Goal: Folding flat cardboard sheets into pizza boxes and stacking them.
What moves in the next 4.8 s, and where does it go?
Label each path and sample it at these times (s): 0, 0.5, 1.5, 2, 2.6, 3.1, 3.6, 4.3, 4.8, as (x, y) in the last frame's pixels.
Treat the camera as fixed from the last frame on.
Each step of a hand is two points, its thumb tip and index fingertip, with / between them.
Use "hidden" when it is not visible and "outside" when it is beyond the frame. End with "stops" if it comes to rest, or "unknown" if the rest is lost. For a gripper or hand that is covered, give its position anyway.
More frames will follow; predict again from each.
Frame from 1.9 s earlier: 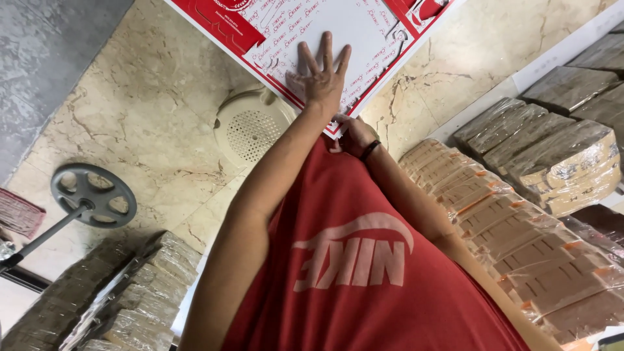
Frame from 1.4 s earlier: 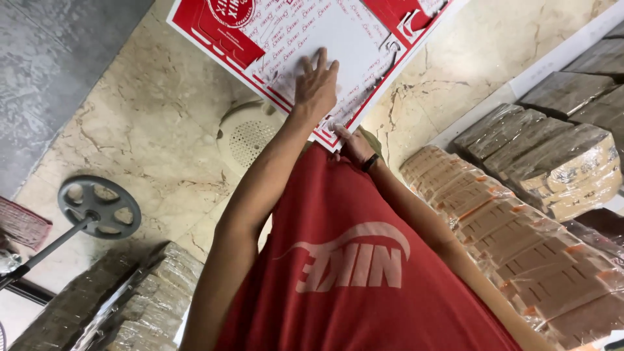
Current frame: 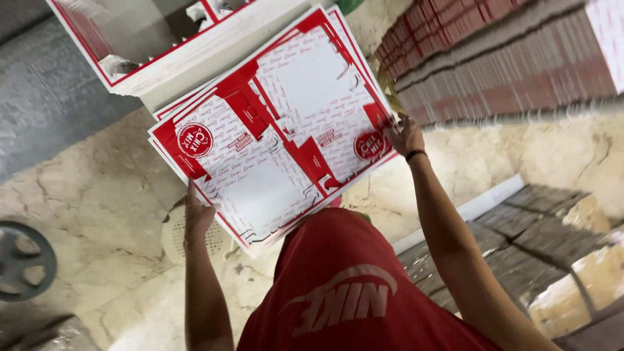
die-cut Chix Mix box blank: (244, 171) (238, 164) (241, 157) (243, 160) (243, 161) (242, 156) (246, 157) stops
left hand: (215, 207)/(191, 174) (214, 195)/(198, 171) (215, 198)/(204, 174) (217, 196)/(203, 175) (211, 198)/(202, 176) (218, 194)/(203, 176) (211, 205)/(200, 180) (259, 242)/(254, 236) (260, 233)/(244, 229)
right hand: (388, 128)/(399, 112) (397, 119)/(397, 111) (425, 108)/(432, 106) (403, 118)/(406, 113) (397, 115)/(403, 112) (370, 82)/(353, 60) (378, 79)/(368, 59) (402, 130)/(394, 121) unknown

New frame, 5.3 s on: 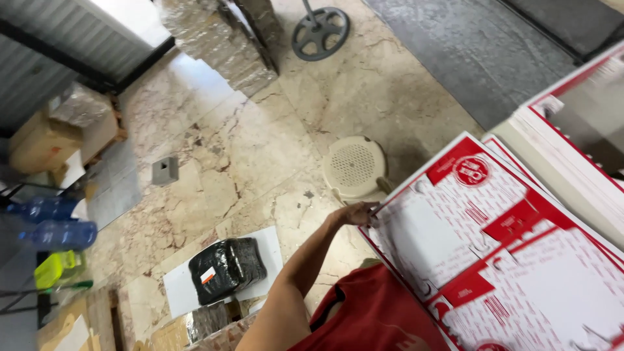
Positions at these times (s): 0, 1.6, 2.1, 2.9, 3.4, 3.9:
red and white cardboard offcut frame: (497, 255) (496, 238) (515, 247) (575, 234) outside outside
die-cut Chix Mix box blank: (449, 216) (449, 211) (461, 211) (472, 195) stops
left hand: (375, 223)/(388, 203) (429, 173)/(442, 162) (439, 176)/(451, 166) (466, 149)/(496, 133) (612, 31)/outside outside

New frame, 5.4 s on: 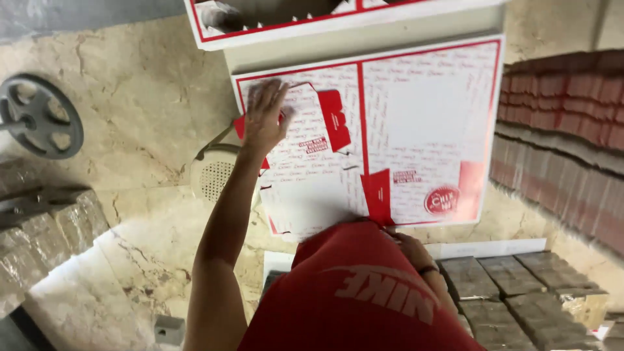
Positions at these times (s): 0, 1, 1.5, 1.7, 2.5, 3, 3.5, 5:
die-cut Chix Mix box blank: (302, 161) (334, 207) outside outside outside outside stops
printed two-box cardboard sheet: (366, 146) (366, 146) (366, 146) (366, 146) (366, 146) (366, 146) (356, 148) (353, 152)
left hand: (295, 113)/(289, 87) (265, 197)/(253, 176) outside outside outside outside (270, 212)/(259, 201) (270, 220)/(260, 204)
right hand: (382, 237)/(385, 230) (437, 243)/(441, 228) outside outside outside outside (463, 195)/(463, 193) (464, 198)/(472, 197)

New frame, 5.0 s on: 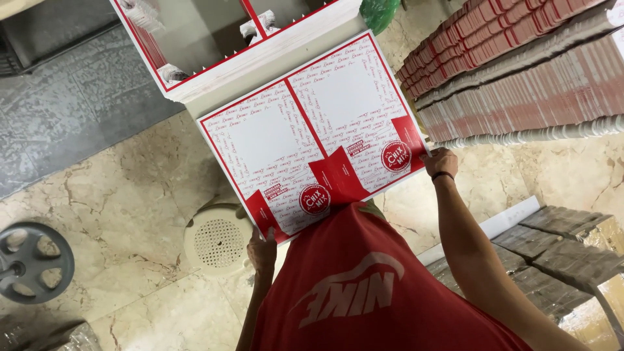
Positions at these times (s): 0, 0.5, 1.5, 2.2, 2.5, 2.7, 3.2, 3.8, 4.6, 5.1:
printed two-box cardboard sheet: (315, 138) (314, 138) (319, 135) (329, 151) (328, 150) (325, 145) (327, 138) (326, 134) (321, 143) (319, 149)
left hand: (272, 227)/(260, 221) (275, 227)/(258, 222) (266, 227)/(257, 220) (284, 249)/(266, 245) (365, 178)/(335, 162) (409, 154)/(387, 119) (396, 143)/(387, 113) (374, 125)/(370, 82) (381, 124)/(367, 90) (344, 180)/(348, 149)
right hand: (424, 157)/(429, 154) (422, 156)/(431, 154) (432, 150)/(428, 153) (425, 159)/(428, 171) (422, 157)/(428, 171) (416, 161)/(427, 174) (422, 135)/(422, 148) (416, 112)/(412, 129) (431, 125)/(426, 134) (371, 201)/(368, 203)

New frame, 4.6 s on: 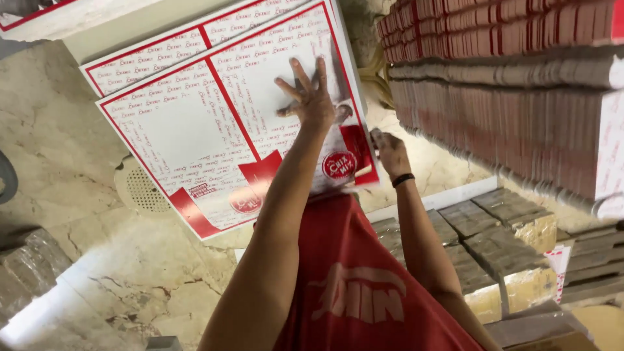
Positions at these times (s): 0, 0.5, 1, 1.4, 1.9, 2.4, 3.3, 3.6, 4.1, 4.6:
printed two-box cardboard sheet: (242, 132) (249, 127) (248, 137) (246, 135) (245, 139) (245, 143) (247, 143) (254, 147) (247, 146) (243, 138)
left hand: (331, 106)/(318, 62) (273, 170)/(282, 136) (249, 200)/(241, 165) (229, 191)/(246, 155) (236, 196)/(245, 153) (245, 190)/(252, 153) (232, 183)/(256, 155) (214, 212)/(217, 172) (203, 201)/(209, 175) (176, 198)/(187, 200)
right hand: (380, 129)/(375, 135) (304, 193)/(304, 189) (258, 213)/(268, 209) (257, 213)/(262, 211) (254, 216)/(258, 213) (267, 207)/(267, 203) (260, 214)/(260, 220) (212, 228)/(212, 236) (199, 246)/(216, 238) (213, 252)/(225, 250)

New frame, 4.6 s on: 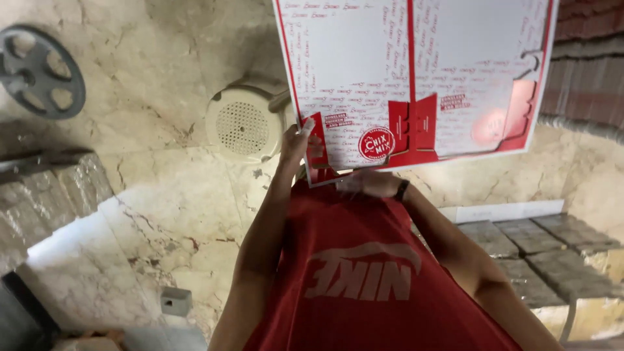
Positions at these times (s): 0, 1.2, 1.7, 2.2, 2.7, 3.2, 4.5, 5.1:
printed two-box cardboard sheet: (411, 63) (402, 52) (406, 66) (412, 66) (416, 58) (417, 60) (416, 61) (411, 56)
left hand: (315, 116)/(313, 126) (288, 105)/(300, 110) (301, 88)/(314, 103) (321, 152)/(328, 148) (388, 84)/(366, 48) (376, 88)/(380, 34) (422, 101)/(413, 112) (410, 86)/(421, 96)
right hand: (340, 183)/(342, 188) (294, 99)/(314, 116) (319, 110)/(328, 107) (393, 132)/(420, 131) (405, 133)/(415, 126) (419, 125)/(426, 130) (417, 131)/(424, 137) (427, 92)/(435, 102)

